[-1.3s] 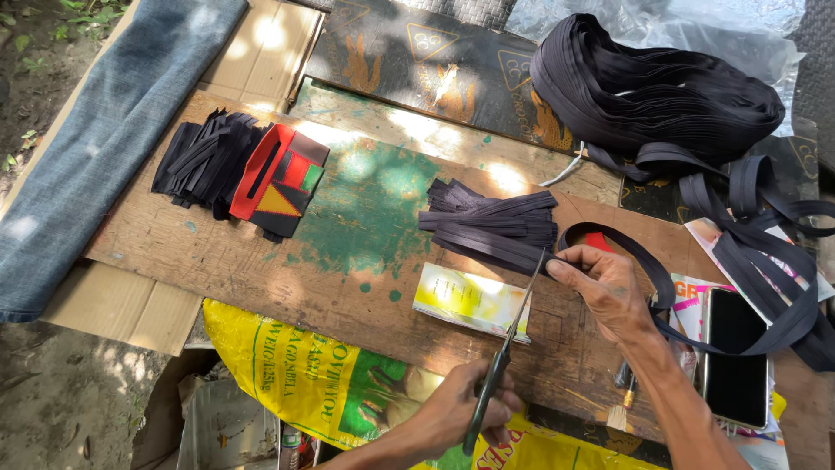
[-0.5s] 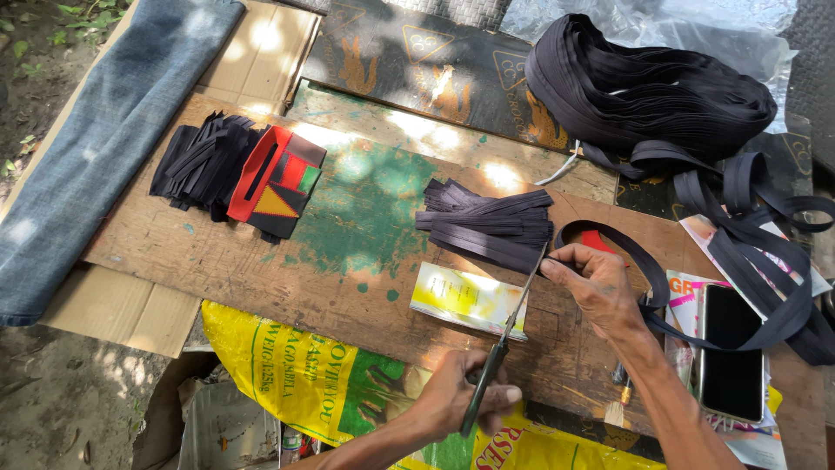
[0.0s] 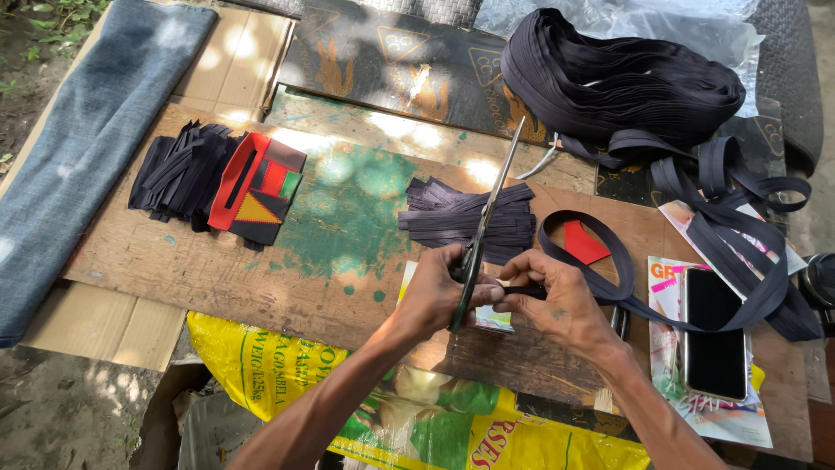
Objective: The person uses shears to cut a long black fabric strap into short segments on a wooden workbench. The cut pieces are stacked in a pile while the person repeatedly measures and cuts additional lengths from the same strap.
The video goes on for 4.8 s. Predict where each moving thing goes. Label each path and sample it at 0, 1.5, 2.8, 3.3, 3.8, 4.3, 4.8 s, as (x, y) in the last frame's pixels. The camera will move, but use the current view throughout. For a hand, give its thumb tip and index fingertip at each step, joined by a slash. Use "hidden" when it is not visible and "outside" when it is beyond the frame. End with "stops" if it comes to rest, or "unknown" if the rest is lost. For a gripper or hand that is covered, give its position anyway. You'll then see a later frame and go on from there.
black-handled metal shears: (480, 235) (426, 211) (486, 339) (485, 339) (473, 254) (421, 201) (423, 209)
long black fabric strap: (603, 232) (590, 241) (574, 228) (575, 228) (571, 227) (550, 284) (549, 291)
left hand: (501, 291)/(483, 280) (393, 248)/(407, 234) (485, 403)/(489, 375) (498, 390)/(487, 380) (491, 313)/(474, 307) (414, 246)/(403, 239) (396, 247)/(407, 237)
right hand: (496, 309)/(502, 280) (521, 280)/(527, 276) (523, 265)/(521, 258) (526, 264)/(524, 259) (518, 290)/(519, 261) (531, 285)/(537, 290) (524, 283)/(536, 274)

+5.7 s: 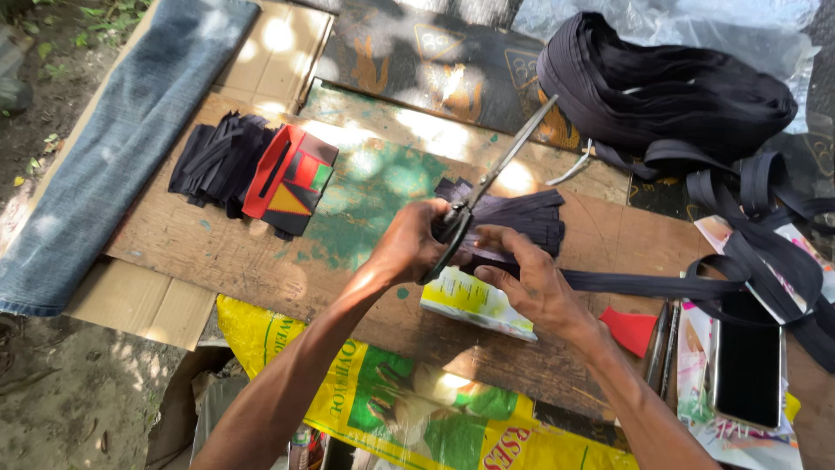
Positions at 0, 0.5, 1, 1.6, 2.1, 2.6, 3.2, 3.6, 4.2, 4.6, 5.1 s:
black-handled metal shears: (474, 198) (450, 203) (452, 206) (445, 200) (489, 362) (508, 338) (509, 340) (505, 222) (443, 203) (441, 175) (410, 175)
long black fabric strap: (613, 283) (580, 290) (584, 289) (585, 284) (589, 278) (593, 279) (595, 281) (581, 288) (580, 285) (582, 279) (599, 296)
left hand: (464, 258)/(451, 240) (415, 242)/(429, 233) (422, 247)/(434, 233) (434, 234)/(430, 224) (490, 436)/(496, 400) (509, 395)/(512, 372) (517, 390)/(508, 384) (524, 282)/(508, 271) (416, 244)/(422, 235) (434, 219)/(428, 211) (416, 223)/(403, 215)
right hand: (486, 274)/(484, 250) (551, 288)/(555, 284) (551, 286)/(556, 280) (548, 279)/(551, 274) (555, 267)/(556, 262) (551, 269)/(549, 262) (552, 273)/(553, 266) (539, 296)/(542, 268) (552, 284)/(554, 276) (555, 277)/(555, 268) (490, 268)/(489, 268)

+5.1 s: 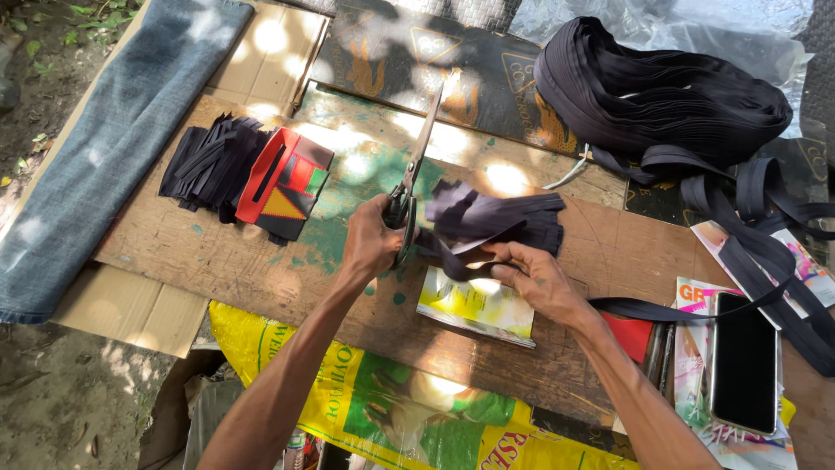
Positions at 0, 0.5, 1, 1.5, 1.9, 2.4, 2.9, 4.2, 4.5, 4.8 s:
black-handled metal shears: (411, 180) (435, 207) (444, 211) (452, 218) (449, 215) (475, 348) (503, 364) (508, 353) (499, 353) (507, 351)
long black fabric strap: (600, 304) (582, 294) (576, 293) (578, 295) (578, 293) (596, 287) (599, 281) (598, 293) (599, 296) (606, 296)
left hand: (417, 229)/(403, 220) (431, 256)/(417, 243) (409, 252)/(425, 236) (430, 255)/(430, 238) (433, 251)/(432, 236) (475, 422)/(487, 389) (499, 429)/(506, 395) (520, 402)/(506, 403) (506, 405)/(491, 408) (513, 408)/(506, 393)
right hand: (490, 274)/(489, 274) (554, 296)/(556, 296) (550, 294)/(553, 291) (549, 293)/(554, 288) (548, 293)/(552, 289) (555, 269)/(556, 262) (570, 266)/(569, 261) (558, 278)/(555, 272) stops

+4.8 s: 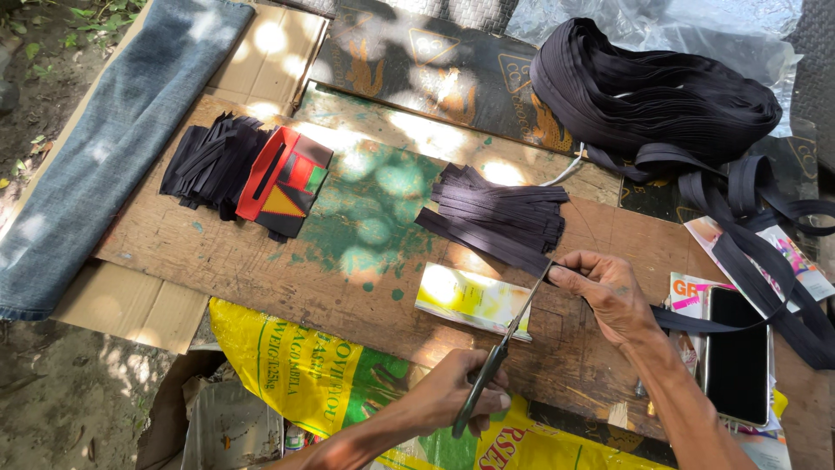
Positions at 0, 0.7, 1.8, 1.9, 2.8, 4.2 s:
black-handled metal shears: (504, 345) (437, 236) (488, 225) (504, 229) (450, 211) (453, 213)
long black fabric strap: (600, 290) (622, 300) (618, 294) (617, 291) (577, 289) (574, 289)
left hand: (509, 400)/(502, 387) (438, 285)/(432, 272) (502, 281)/(486, 264) (516, 290)/(497, 272) (423, 247)/(428, 235) (418, 239)/(426, 227)
right hand: (555, 278)/(552, 272) (565, 269)/(567, 261) (502, 296)/(513, 270) (501, 296)/(514, 267) (545, 287)/(549, 282) (544, 287)/(547, 283)

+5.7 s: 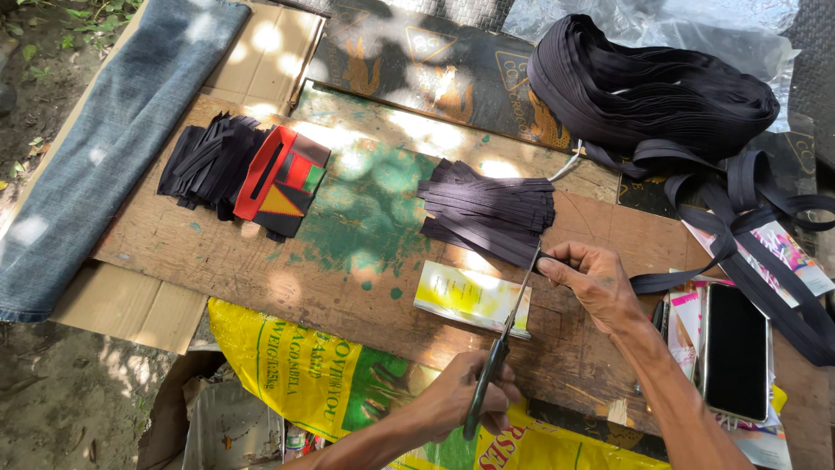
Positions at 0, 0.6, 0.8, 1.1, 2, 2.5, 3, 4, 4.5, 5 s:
black-handled metal shears: (504, 339) (504, 341) (502, 341) (492, 311) (443, 210) (443, 210) (401, 197) (511, 339) (506, 343) (479, 287)
long black fabric strap: (600, 278) (599, 280) (598, 279) (596, 278) (574, 290) (581, 288) (593, 272) (606, 274) (595, 274) (588, 272)
left hand: (504, 401)/(508, 379) (514, 391)/(504, 384) (515, 388)/(501, 388) (509, 360)/(494, 361) (415, 247)/(426, 238) (415, 251)/(425, 238) (420, 240)/(418, 224) (512, 404)/(512, 387) (521, 399)/(507, 404) (498, 342)/(481, 331)
right hand: (543, 268)/(542, 262) (544, 270)/(544, 264) (544, 270)/(544, 263) (544, 280)/(543, 264) (544, 285)/(548, 280) (540, 286)/(546, 282) (543, 273)/(544, 272) (546, 271)/(544, 269) (546, 273)/(544, 271) (543, 282)/(545, 264)

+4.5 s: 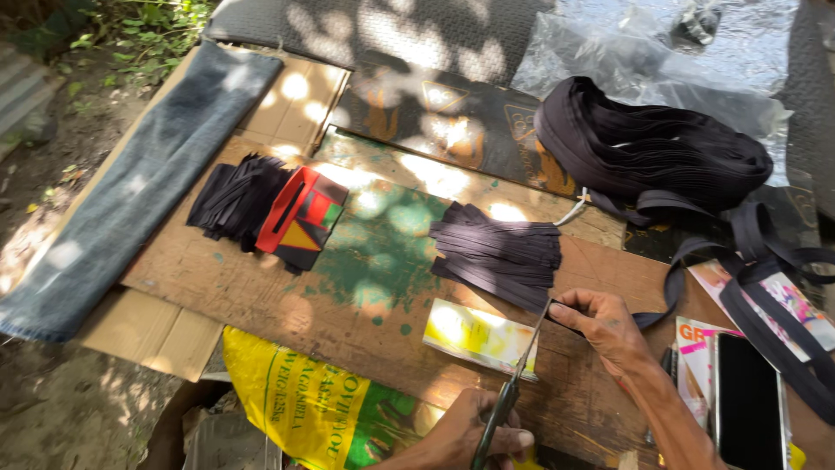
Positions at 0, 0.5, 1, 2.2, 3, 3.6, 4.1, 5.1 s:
black-handled metal shears: (513, 381) (488, 324) (487, 238) (456, 247) (444, 343) (516, 383) (514, 384) (425, 185)
long black fabric strap: (600, 316) (593, 314) (586, 317) (584, 327) (632, 330) (637, 333) (636, 332) (608, 309)
left hand: (528, 439)/(513, 444) (506, 379)/(489, 368) (493, 298)/(474, 284) (433, 283)/(438, 274) (455, 382)/(463, 368) (517, 447)/(522, 425) (525, 439)/(519, 426) (421, 226)/(411, 224)
right hand: (552, 313)/(551, 311) (550, 322)/(552, 304) (544, 327)/(548, 322) (551, 322)/(554, 320) (548, 306)/(549, 304) (555, 310)/(552, 306) (553, 312)/(552, 310) (508, 308)/(513, 307)

